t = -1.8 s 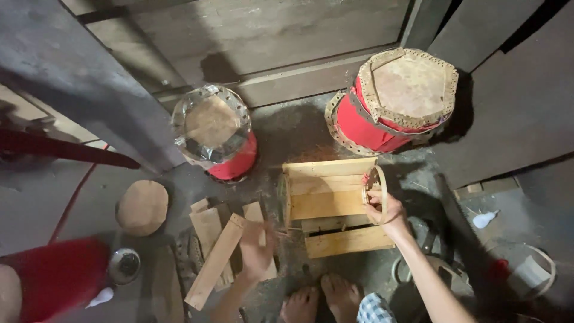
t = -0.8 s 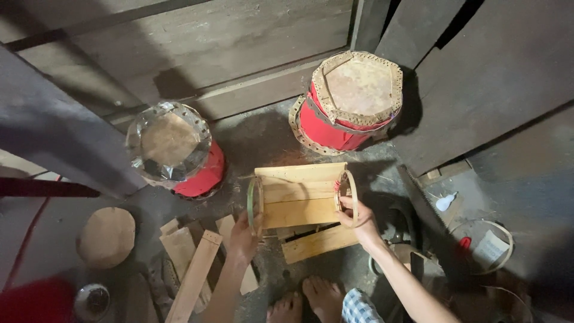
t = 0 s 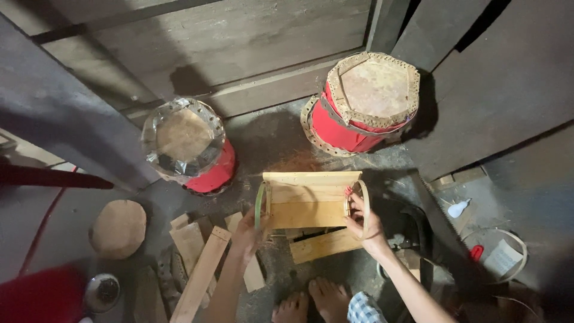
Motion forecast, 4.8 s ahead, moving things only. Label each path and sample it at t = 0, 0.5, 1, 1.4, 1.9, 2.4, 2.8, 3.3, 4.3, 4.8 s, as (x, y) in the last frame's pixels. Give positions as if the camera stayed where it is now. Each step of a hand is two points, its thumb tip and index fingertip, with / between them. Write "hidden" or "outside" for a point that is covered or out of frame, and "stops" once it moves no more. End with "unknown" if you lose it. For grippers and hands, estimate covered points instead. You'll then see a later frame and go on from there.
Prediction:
claw hammer with wooden handle: (411, 261) (411, 261) (411, 261) (411, 261) (411, 261) (411, 261) (411, 261) (411, 261) (422, 277) (430, 254)
left hand: (269, 217)/(266, 201) (258, 209)/(260, 198) (266, 205)/(268, 191) (268, 203)/(270, 190) (277, 199)/(270, 189) (275, 191)/(267, 187) (278, 191)/(268, 187) (273, 194)/(266, 190) (263, 194)/(267, 200) (269, 197)/(274, 197)
right hand: (343, 221)/(353, 194) (343, 220)/(353, 192) (349, 214)/(357, 191) (350, 210)/(357, 193) (352, 204)/(358, 195) (345, 203)/(353, 192) (348, 200)/(353, 191) (351, 196)/(350, 191) (414, 299)/(417, 289) (422, 276)/(428, 263)

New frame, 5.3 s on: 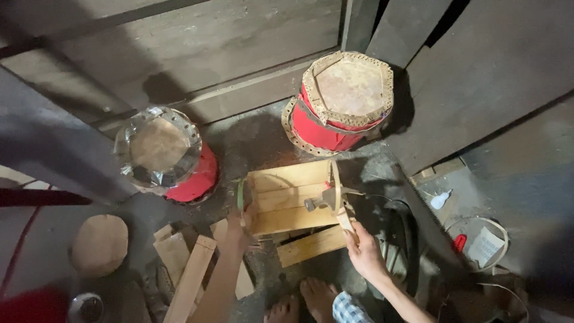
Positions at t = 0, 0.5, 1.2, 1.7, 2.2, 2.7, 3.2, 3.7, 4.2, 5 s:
claw hammer with wooden handle: (343, 215) (341, 213) (346, 210) (347, 208) (346, 208) (347, 207) (346, 207) (399, 242) (400, 261) (400, 261)
left hand: (236, 212)/(242, 208) (253, 205)/(256, 200) (249, 207)/(250, 206) (252, 200)/(250, 208) (251, 204)/(256, 209) (251, 204)/(258, 206) (256, 207)/(257, 211) (258, 210)/(260, 204) (255, 209)/(256, 201) (259, 200)/(251, 191)
right hand: (347, 235)/(347, 226) (347, 232)/(345, 227) (351, 228)/(350, 220) (351, 224)/(352, 215) (354, 225)/(351, 215) (355, 226)/(353, 214) (354, 224)/(352, 214) (395, 259)/(398, 261) (398, 254)/(401, 241) (330, 202)/(336, 187)

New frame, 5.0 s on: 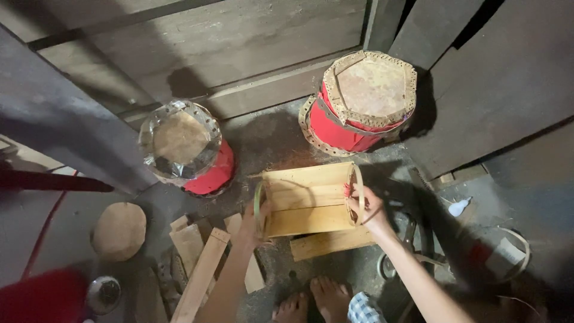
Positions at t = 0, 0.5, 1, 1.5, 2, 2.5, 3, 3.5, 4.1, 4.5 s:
left hand: (275, 196)/(267, 186) (274, 193)/(272, 181) (274, 191)/(269, 179) (273, 193)/(269, 181) (271, 214)/(268, 206) (267, 208)/(268, 204) (267, 208)/(264, 204) (265, 207)/(266, 203) (268, 205)/(269, 202) (264, 203)/(266, 198)
right hand: (346, 202)/(352, 187) (353, 200)/(359, 182) (355, 202)/(357, 186) (349, 209)/(350, 201) (351, 209)/(352, 202) (350, 212)/(349, 196) stops

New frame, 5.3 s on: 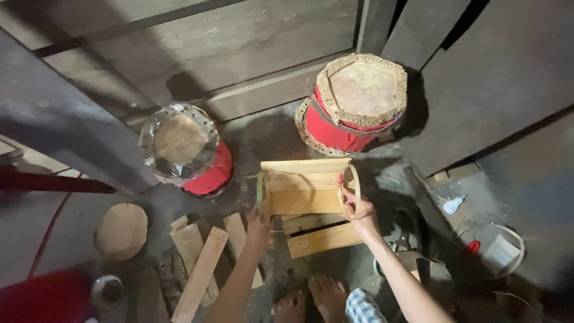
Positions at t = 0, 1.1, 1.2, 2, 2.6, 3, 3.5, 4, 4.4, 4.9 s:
claw hammer with wooden handle: (408, 263) (408, 263) (408, 263) (408, 263) (408, 263) (408, 263) (419, 271) (414, 273) (408, 239) (358, 214)
left hand: (267, 201)/(267, 197) (319, 251)/(322, 241) (327, 237)/(333, 216) (341, 215)/(346, 202) (339, 213)/(344, 202) (342, 212)/(346, 203) (344, 217)/(348, 196) (340, 216)/(345, 196) (345, 218)/(345, 194) (333, 215)/(339, 197)
right hand: (345, 207)/(343, 192) (347, 208)/(345, 191) (347, 208)/(345, 191) (345, 205)/(344, 191) (346, 205)/(345, 193) (347, 204)/(348, 193) (416, 279)/(428, 266) (416, 297)/(422, 294) (408, 262)/(408, 254) (359, 231)/(360, 227)

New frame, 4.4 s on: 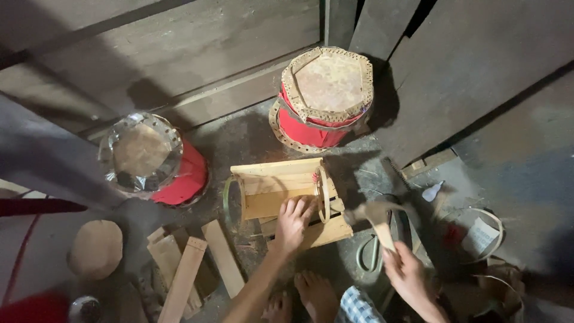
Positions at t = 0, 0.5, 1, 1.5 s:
claw hammer with wooden handle: (384, 233) (331, 213) stops
right hand: (384, 258)/(384, 249) (333, 231)/(334, 226) (332, 230)/(333, 225) (336, 232)/(338, 225)

